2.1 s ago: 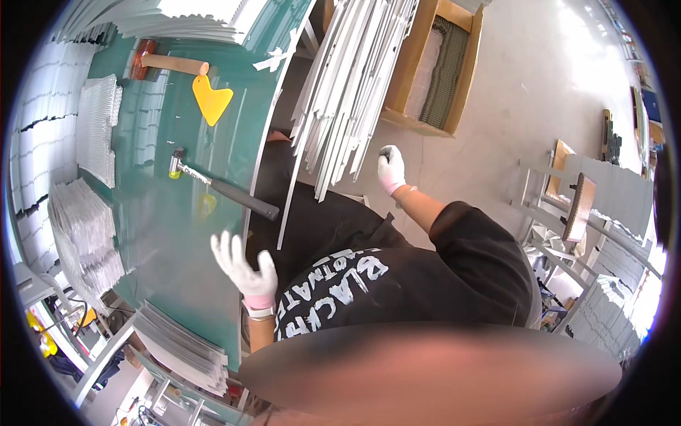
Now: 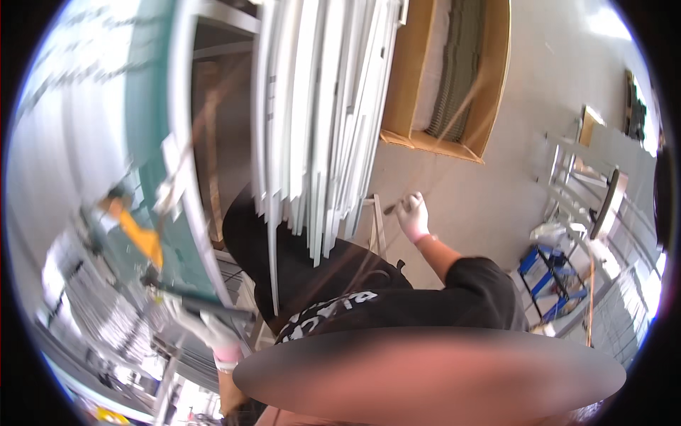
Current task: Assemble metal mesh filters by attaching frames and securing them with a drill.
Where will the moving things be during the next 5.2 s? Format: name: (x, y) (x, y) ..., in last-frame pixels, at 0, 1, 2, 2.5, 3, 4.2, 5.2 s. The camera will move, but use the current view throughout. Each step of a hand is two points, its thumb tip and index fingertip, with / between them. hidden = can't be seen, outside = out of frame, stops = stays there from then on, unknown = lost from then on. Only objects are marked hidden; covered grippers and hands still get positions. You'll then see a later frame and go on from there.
gray-handled screwdriver: (392, 208) (105, 257) stops
right hand: (399, 202)/(407, 208) (319, 175)/(295, 180) (440, 120)/(426, 116) (444, 116)/(432, 109) (443, 105)/(439, 93) (464, 133)/(456, 100) (453, 119)/(456, 93)

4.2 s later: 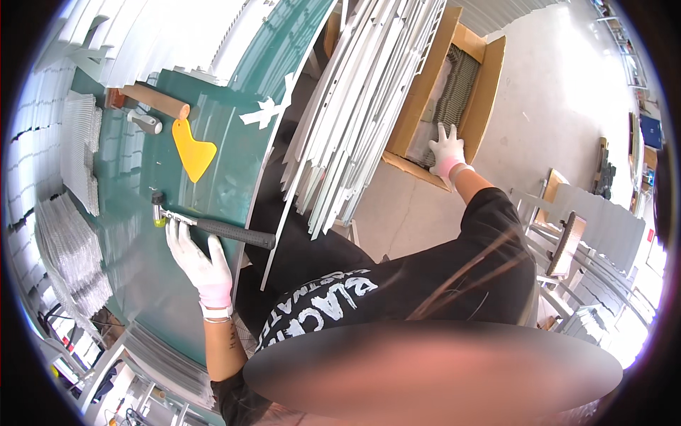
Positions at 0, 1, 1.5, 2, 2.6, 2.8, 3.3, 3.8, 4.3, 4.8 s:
bunch of olive plastic latches: hidden (430, 148) (456, 146) (155, 339) (151, 180) (147, 185) (133, 277) stops
fine gray mesh sheet: hidden hidden hidden (182, 377) (182, 377) (182, 377) (182, 377) (194, 368) (196, 390) (190, 403)
shiny notched metal mesh sheet: hidden hidden hidden hidden hidden hidden (83, 324) (83, 324) (84, 291) (82, 278)
right hand: (437, 171)/(435, 145) (430, 159)/(435, 139) (467, 150)/(461, 130) (187, 223)/(175, 215) (153, 143)/(162, 136) (174, 166)/(155, 126) (202, 187)/(161, 181) (203, 255)/(173, 248) (73, 237)/(69, 206) (76, 224)/(74, 200)

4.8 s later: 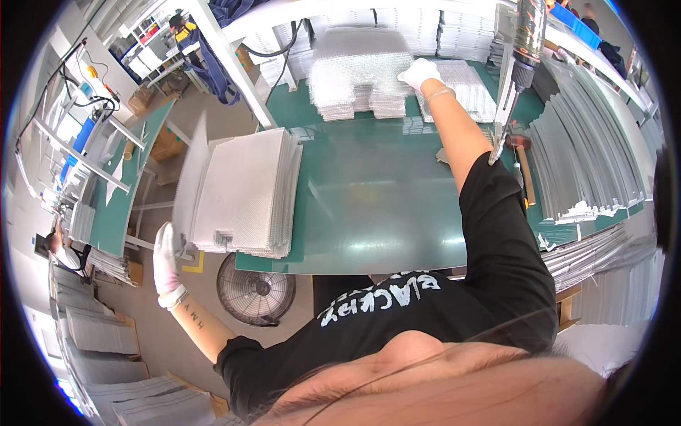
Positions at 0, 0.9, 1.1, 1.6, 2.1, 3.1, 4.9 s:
fine gray mesh sheet: (189, 179) (352, 212) (368, 207) (367, 181) hidden hidden hidden
shiny notched metal mesh sheet: (360, 68) (365, 67) (364, 117) (369, 177) (373, 184) (375, 189) hidden
silver notched metal mesh sheet: (461, 89) (461, 89) (461, 89) (461, 89) (461, 89) (450, 82) (368, 175)
left hand: (170, 227)/(172, 222) (353, 273)/(339, 243) (369, 250)/(366, 227) (332, 223)/(318, 207) (342, 230)/(323, 210) (335, 234)/(329, 203) (344, 231)/(329, 202)
right hand: (404, 72)/(413, 70) (443, 44)/(440, 30) (457, 94)/(456, 82) (426, 215)/(426, 201) (417, 221)/(421, 205) (430, 107)/(453, 100) (418, 219)/(427, 192)

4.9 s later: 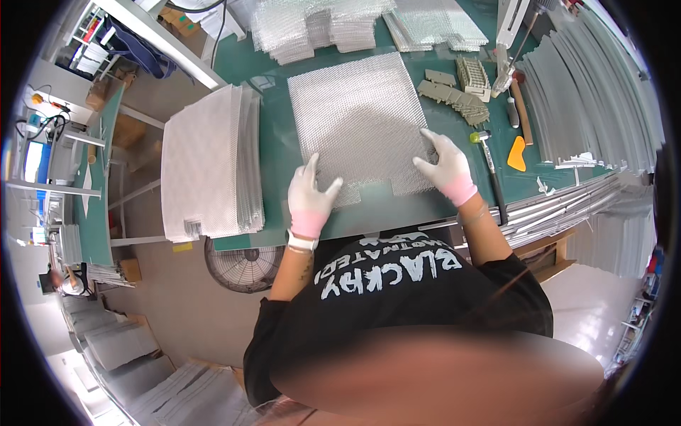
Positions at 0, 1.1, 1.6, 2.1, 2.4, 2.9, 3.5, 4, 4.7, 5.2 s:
silver notched metal mesh sheet: (360, 126) (373, 136) (362, 143) (361, 153) (359, 157) (360, 150) stops
single olive plastic latch: (439, 78) (437, 75) (414, 131) (379, 221) (377, 222) (379, 213) (377, 212) stops
left hand: (338, 186)/(315, 157) (347, 190)/(340, 159) (348, 218)/(356, 216) (349, 213)/(363, 211) (347, 213)/(362, 211) (352, 210)/(365, 208) (371, 217)/(376, 217) (349, 217)/(360, 218) (365, 217)/(370, 220) (368, 245)/(374, 244)
right hand: (417, 162)/(423, 131) (435, 89)/(446, 78) (424, 146)/(426, 138) (384, 213)/(382, 214) (380, 214)/(380, 217) (384, 209)/(387, 214) (381, 212)/(384, 224) (382, 216)/(377, 221) (390, 204)/(392, 214) (381, 215)/(377, 219)

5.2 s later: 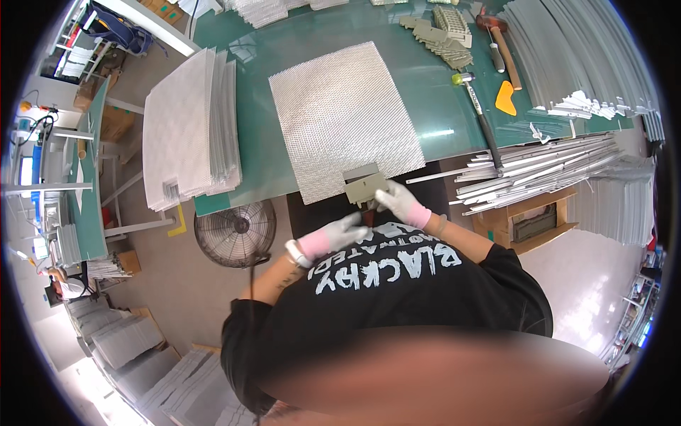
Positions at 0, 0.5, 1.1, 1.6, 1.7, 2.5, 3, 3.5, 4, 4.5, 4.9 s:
silver notched metal mesh sheet: (343, 117) (355, 125) (352, 133) (362, 112) (363, 106) (353, 86) (353, 86) (353, 86) (356, 102) (321, 78) (329, 76)
single olive plastic latch: (365, 189) (404, 189) (398, 187) (382, 166) (393, 165) (364, 135) (364, 135) (364, 135) (349, 160) (327, 123) (330, 116)
long aluminum frame strip: (466, 170) (466, 170) (466, 170) (462, 160) (466, 159) (451, 168) (423, 228) (439, 207) (430, 217) (419, 211) (425, 212)
left hand: (362, 222)/(368, 219) (394, 172)/(399, 139) (388, 177)/(393, 147) (370, 150)/(379, 122) (378, 174)/(386, 144) (391, 172)/(400, 154) (243, 179)/(287, 189) (306, 190)/(313, 187) (388, 153)/(395, 143) (379, 111)/(380, 103) (375, 102)/(384, 96)
right hand: (374, 188)/(370, 192) (415, 169)/(403, 175) (404, 163)/(395, 171) (409, 181)/(410, 172) (430, 171)/(427, 167) (382, 230)/(390, 222) (582, 147)/(572, 142) (454, 40)/(444, 46) (413, 148)/(417, 120) (398, 132)/(393, 110) (397, 126)/(393, 104)

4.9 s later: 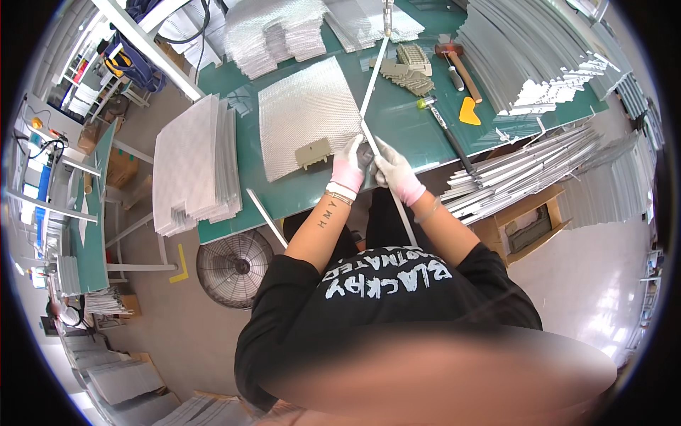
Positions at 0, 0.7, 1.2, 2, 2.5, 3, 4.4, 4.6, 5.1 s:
silver notched metal mesh sheet: (310, 117) (313, 131) (296, 113) (271, 15) (308, 54) (285, 90) (317, 178) (348, 223) (340, 222)
single olive plastic latch: (313, 152) (328, 162) (336, 189) (310, 98) (341, 144) (322, 169) (317, 162) (318, 165) (320, 171)
long aluminum frame strip: (410, 232) (421, 224) (419, 224) (366, 166) (383, 168) (363, 179) (378, 160) stops
left hand: (355, 139)/(362, 133) (276, 178)/(275, 163) (270, 220)/(242, 198) (247, 128)/(239, 141) (255, 142)/(244, 122) (234, 164)/(228, 160) (324, 246)/(343, 208) (350, 207)/(357, 184) (363, 170)/(361, 166)
right hand: (376, 157)/(371, 139) (372, 135)/(377, 136) (391, 150)/(384, 139) (383, 73)/(386, 70) (403, 82)/(399, 65) (398, 92)/(406, 94) (457, 236)/(442, 219) (461, 240)/(441, 222) (454, 211)/(432, 200)

